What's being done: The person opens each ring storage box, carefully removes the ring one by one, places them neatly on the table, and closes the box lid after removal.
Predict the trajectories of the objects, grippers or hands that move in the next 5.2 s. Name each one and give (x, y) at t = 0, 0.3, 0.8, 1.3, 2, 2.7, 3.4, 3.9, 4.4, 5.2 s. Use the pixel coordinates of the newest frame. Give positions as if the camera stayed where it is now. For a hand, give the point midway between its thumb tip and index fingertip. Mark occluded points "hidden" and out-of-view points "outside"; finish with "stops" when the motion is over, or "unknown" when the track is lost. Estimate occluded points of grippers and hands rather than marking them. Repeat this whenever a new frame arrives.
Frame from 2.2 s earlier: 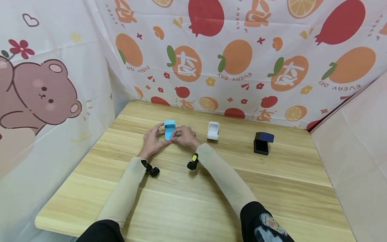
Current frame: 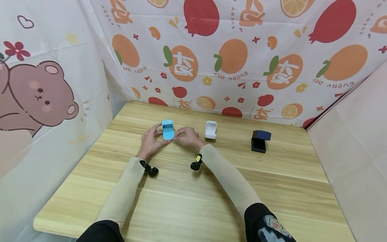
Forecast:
small silver ring: (173, 140) hidden hidden hidden hidden hidden hidden hidden (170, 147) (170, 147)
right hand: (163, 139) (163, 140) (163, 141) (162, 142) (163, 143) (163, 144) (161, 145) (161, 142) (164, 138) (168, 132)

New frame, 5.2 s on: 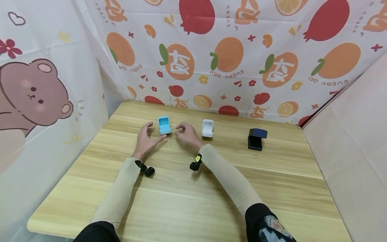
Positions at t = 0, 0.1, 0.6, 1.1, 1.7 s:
left hand: (148, 129) (146, 128) (151, 115) (169, 104) (179, 97)
right hand: (165, 131) (165, 129) (170, 112) (187, 102) (207, 95)

